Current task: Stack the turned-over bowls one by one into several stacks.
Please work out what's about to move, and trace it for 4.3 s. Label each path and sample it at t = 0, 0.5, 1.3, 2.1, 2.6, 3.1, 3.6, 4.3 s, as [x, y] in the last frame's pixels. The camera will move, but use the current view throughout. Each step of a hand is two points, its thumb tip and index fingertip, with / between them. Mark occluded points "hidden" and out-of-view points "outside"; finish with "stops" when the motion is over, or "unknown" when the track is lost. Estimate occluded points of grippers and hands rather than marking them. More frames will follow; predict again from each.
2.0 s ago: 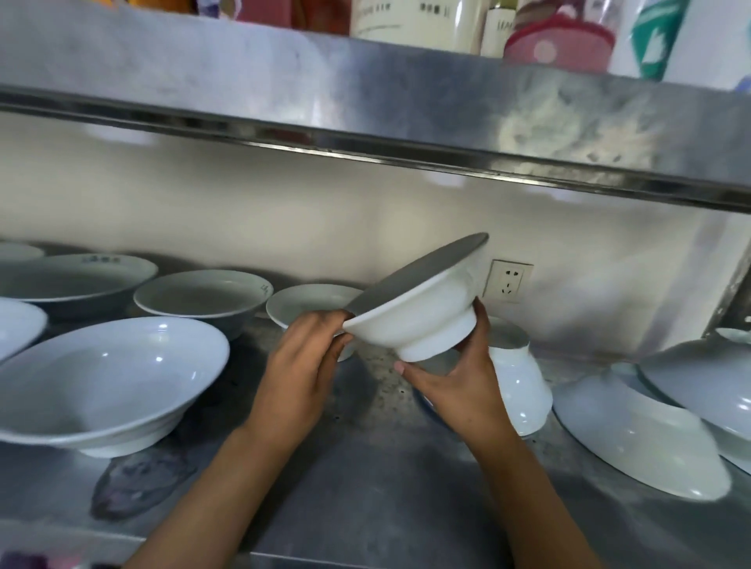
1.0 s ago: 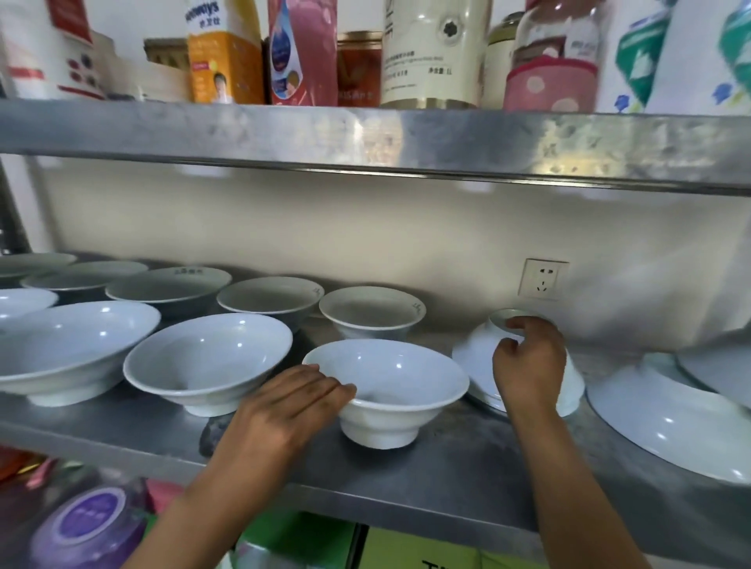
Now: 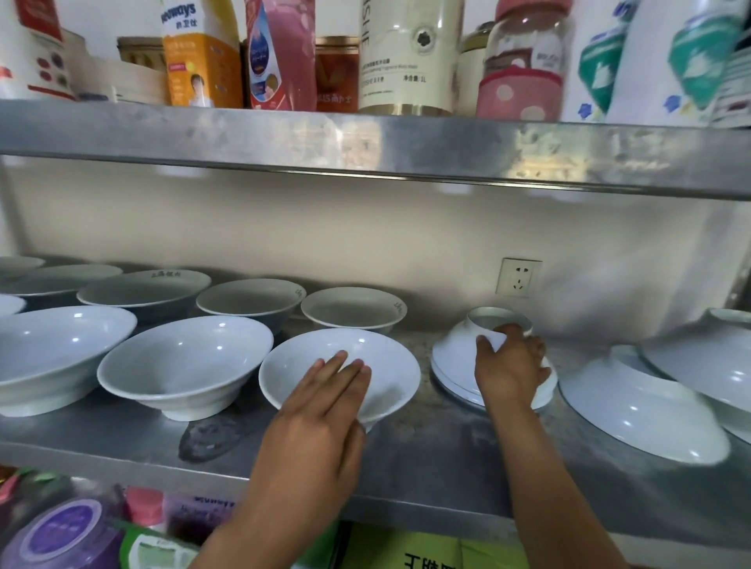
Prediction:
white footed bowl with lettering: [469, 355] [499, 355] [471, 331] [484, 317] [526, 266] [509, 275] [515, 286] [539, 389]
left hand: [347, 416]/[364, 373] [487, 350]/[498, 349] [445, 328]/[442, 331] [454, 317]/[443, 315] [467, 307]/[468, 303] [466, 306]/[465, 307] [486, 323]/[474, 317] [468, 387]/[474, 388]
right hand: [485, 339]/[501, 334] [499, 340]/[507, 335] [477, 322]/[483, 312] [504, 303]/[509, 298] [563, 279]/[556, 286] [542, 292]/[522, 291] [572, 278]/[554, 280] [618, 273]/[571, 289]

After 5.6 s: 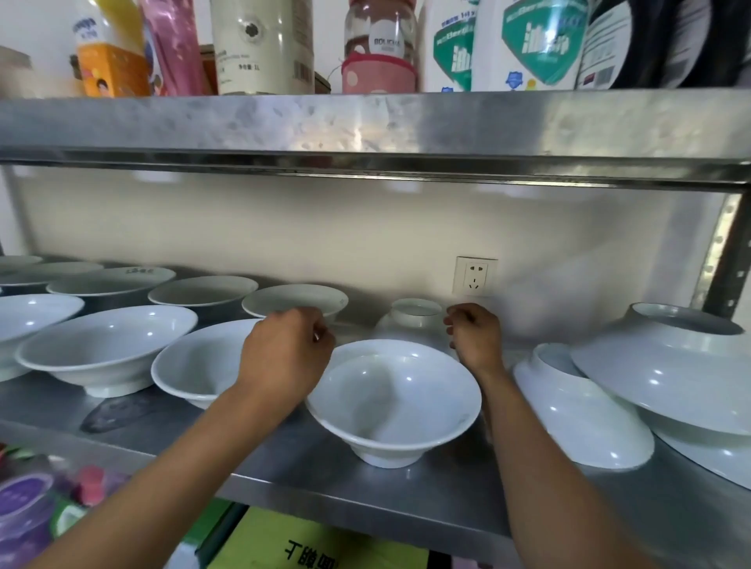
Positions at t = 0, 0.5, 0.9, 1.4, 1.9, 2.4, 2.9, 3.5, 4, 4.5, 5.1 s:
white footed bowl with lettering: [413, 324] [413, 324] [417, 311] [427, 297] [434, 275] [430, 256] [437, 273] [418, 318] [402, 318] [396, 321] [385, 320]
left hand: [321, 329]/[319, 337] [384, 313]/[389, 307] [370, 326]/[381, 324] [380, 296]/[381, 305] [390, 268]/[396, 264] [395, 258]/[391, 242] [405, 265]/[415, 247] [385, 321]/[398, 319] [359, 324]/[372, 334] [332, 297]/[342, 294] [431, 306]/[443, 286]
right hand: [453, 316]/[443, 316] [429, 324]/[435, 303] [421, 328]/[423, 313] [440, 307]/[442, 300] [439, 289]/[443, 296] [429, 283]/[435, 293] [430, 311]/[432, 323] [449, 311]/[452, 321] [429, 325]/[433, 333] [429, 324]/[435, 332] [475, 313]/[479, 297]

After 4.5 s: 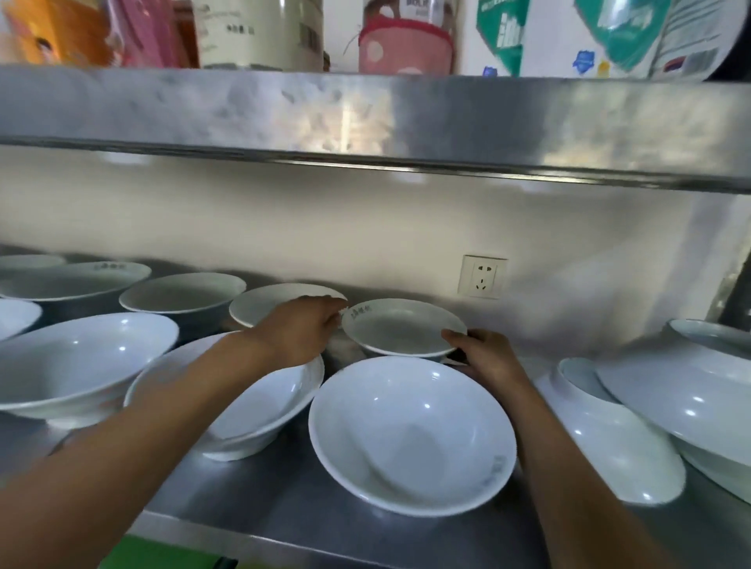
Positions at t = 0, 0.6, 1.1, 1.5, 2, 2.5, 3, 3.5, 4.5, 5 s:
white footed bowl with lettering: [692, 387] [692, 387] [692, 387] [714, 396] [697, 389] [719, 391] [749, 387] outside [718, 335] [726, 320]
left hand: [337, 310]/[347, 303] [461, 331]/[470, 304] [675, 335]/[671, 283] [650, 398]/[633, 354] [621, 428]/[622, 398] [618, 429]/[600, 390] [635, 402]/[629, 381] [655, 399]/[652, 390] [689, 383]/[664, 393] [641, 317]/[622, 308]
right hand: [442, 335]/[447, 343] [498, 328]/[500, 309] outside outside [746, 364]/outside outside outside outside [725, 355]/[635, 359] [703, 385]/[696, 378]

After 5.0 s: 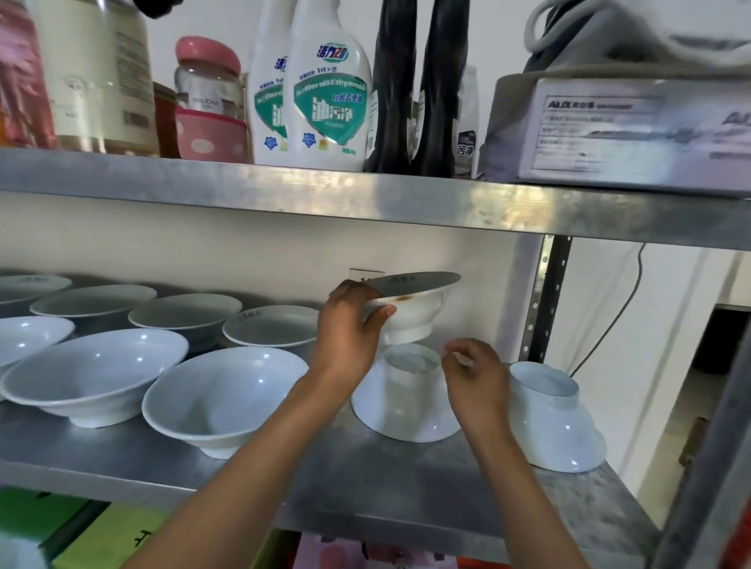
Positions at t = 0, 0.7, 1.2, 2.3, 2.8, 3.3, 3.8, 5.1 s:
white footed bowl with lettering: [407, 303] [403, 313] [393, 336] [377, 339] stops
white footed bowl with lettering: [405, 395] [407, 398] [402, 412] [409, 435] [404, 442] [415, 408] [426, 368] [387, 409]
left hand: [386, 306]/[377, 300] [396, 309]/[387, 310] [383, 332]/[378, 335] [373, 411]/[386, 398] [361, 417]/[351, 394] [357, 420]/[347, 387] [393, 419]/[385, 396] [399, 450]/[378, 433]
right hand: [448, 356]/[444, 351] [415, 381]/[421, 376] [424, 393]/[431, 392] [412, 417]/[438, 410] [409, 422]/[435, 416] [444, 397]/[466, 407] [457, 393]/[435, 389] [470, 449]/[477, 416]

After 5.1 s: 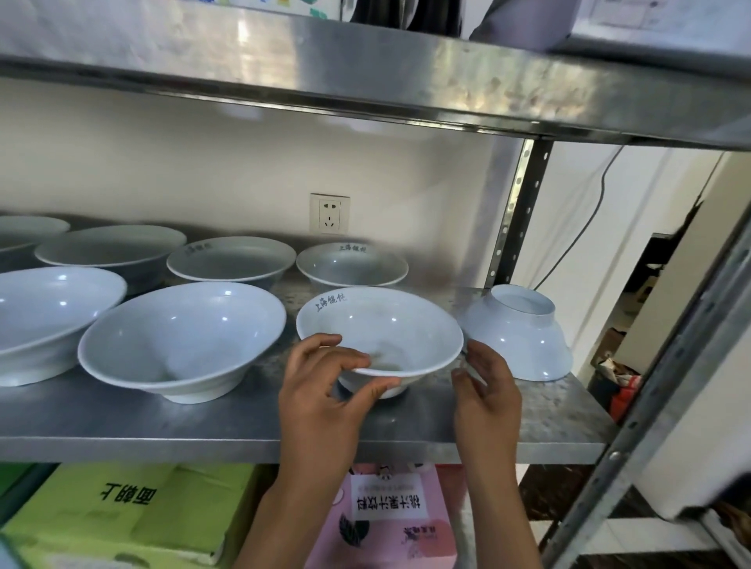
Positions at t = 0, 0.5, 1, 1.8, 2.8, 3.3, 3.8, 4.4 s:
white footed bowl with lettering: [519, 332] [519, 332] [519, 332] [519, 332] [518, 331] [544, 290] [556, 274] [514, 294]
left hand: [395, 377]/[371, 362] [386, 391]/[365, 377] [397, 379]/[403, 368] [506, 316]/[494, 301] [496, 334]/[482, 335] [528, 330]/[499, 304] [523, 320]/[517, 301] [494, 337]/[519, 305]
right hand: [457, 369]/[464, 338] [460, 375]/[463, 345] [458, 375]/[462, 346] [526, 317]/[538, 297] [523, 325]/[537, 313] [560, 310]/[585, 304] [574, 306]/[577, 310] [595, 319]/[564, 319]

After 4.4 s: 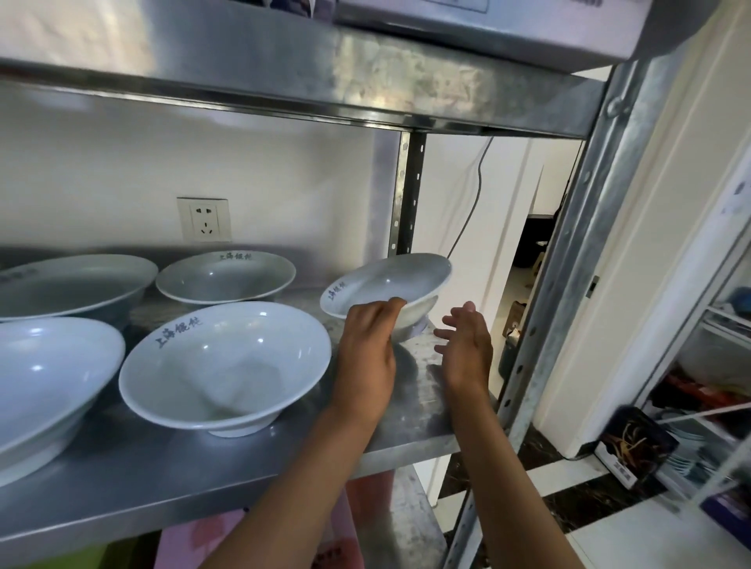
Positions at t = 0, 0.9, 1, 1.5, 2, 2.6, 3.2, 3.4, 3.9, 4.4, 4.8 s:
white footed bowl with lettering: [53, 387] [53, 387] [53, 387] [53, 387] [53, 387] [53, 387] [53, 387] [53, 387] [53, 387] [40, 382] [34, 387]
white footed bowl with lettering: [390, 291] [394, 308] [395, 308] [390, 316] [380, 295] [223, 245] [202, 270] [179, 275] stops
left hand: [379, 337]/[399, 301] [414, 373]/[424, 348] [403, 382]/[415, 355] [187, 391]/[209, 346] [37, 412]/[75, 359] outside outside outside outside outside outside
right hand: [471, 305]/[447, 308] [459, 309]/[450, 316] [452, 314]/[451, 323] [411, 325]/[420, 326] [409, 319]/[419, 309] [282, 250]/[280, 254] [259, 274]/[261, 275] [270, 253]/[275, 262] [277, 378]/[271, 383] [227, 425]/[252, 393] [244, 415]/[262, 386]

